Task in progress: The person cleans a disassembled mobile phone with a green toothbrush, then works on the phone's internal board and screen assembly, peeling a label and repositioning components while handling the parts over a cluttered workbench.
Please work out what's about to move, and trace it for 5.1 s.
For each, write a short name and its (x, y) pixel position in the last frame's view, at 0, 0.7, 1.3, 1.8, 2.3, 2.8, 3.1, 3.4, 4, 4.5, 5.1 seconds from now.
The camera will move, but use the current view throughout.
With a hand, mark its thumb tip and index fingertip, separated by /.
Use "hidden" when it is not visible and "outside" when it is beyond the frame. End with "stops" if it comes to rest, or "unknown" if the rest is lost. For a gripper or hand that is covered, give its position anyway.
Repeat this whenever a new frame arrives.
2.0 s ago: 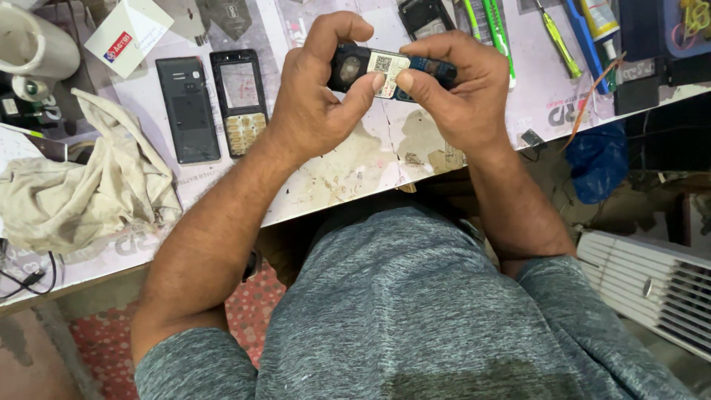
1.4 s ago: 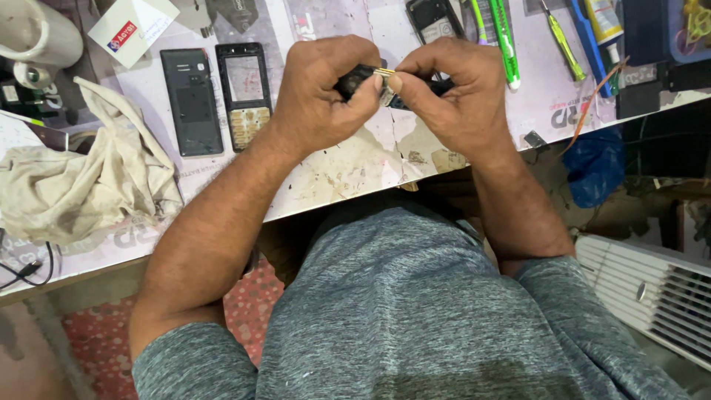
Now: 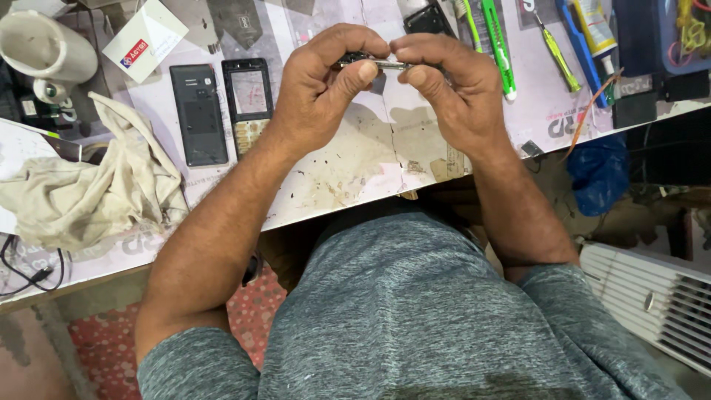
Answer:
left hand: (372, 68)/(383, 51) (380, 84)/(388, 70) (384, 86)/(393, 73) (383, 85)/(388, 69) (383, 87)/(389, 70) (382, 87)/(388, 72) (382, 86)/(387, 72) (381, 85)/(386, 69) (377, 83)/(385, 66) stops
right hand: (412, 74)/(402, 54) (399, 86)/(401, 66) (399, 88)/(402, 71) (397, 85)/(400, 68) stops

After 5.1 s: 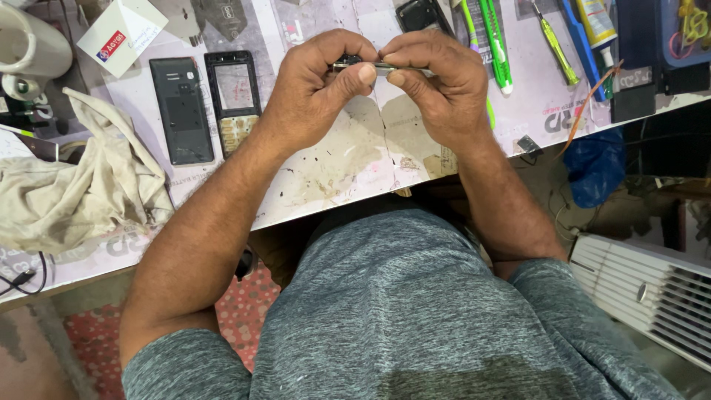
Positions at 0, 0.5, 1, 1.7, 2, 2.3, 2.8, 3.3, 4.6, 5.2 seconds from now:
phone circuit board and screen assembly: (381, 66) (381, 67) (381, 68) (380, 70) (379, 71) (379, 73) (383, 73) (385, 76) (395, 40) (378, 43)
left hand: (370, 72)/(377, 61) (370, 72)/(376, 61) (370, 73)/(375, 64) (366, 74)/(374, 65) (363, 74)/(371, 67) (361, 75)/(371, 70) (376, 91)/(373, 72) (381, 85)/(381, 75) (347, 43)/(353, 8) (355, 53)/(360, 35)
right hand: (390, 75)/(389, 62) (389, 77)/(390, 63) (389, 78)/(389, 65) (389, 80)/(389, 65) (387, 82)/(387, 68) (386, 84)/(388, 68) (389, 80)/(394, 65) (384, 84)/(392, 67) (421, 44)/(421, 24) (391, 72)/(402, 27)

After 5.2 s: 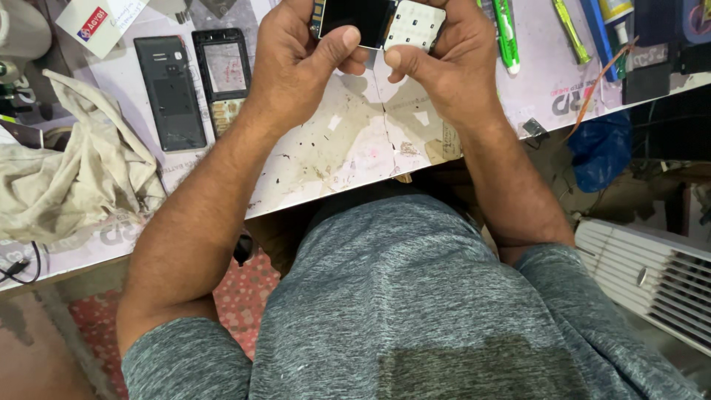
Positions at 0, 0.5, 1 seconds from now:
phone circuit board and screen assembly: (378, 20) (371, 16) (360, 18)
left hand: (353, 31)/(358, 12) (342, 14)/(346, 12) (341, 14)/outside
right hand: (391, 51)/(403, 2) (423, 23)/outside (398, 83)/(406, 27)

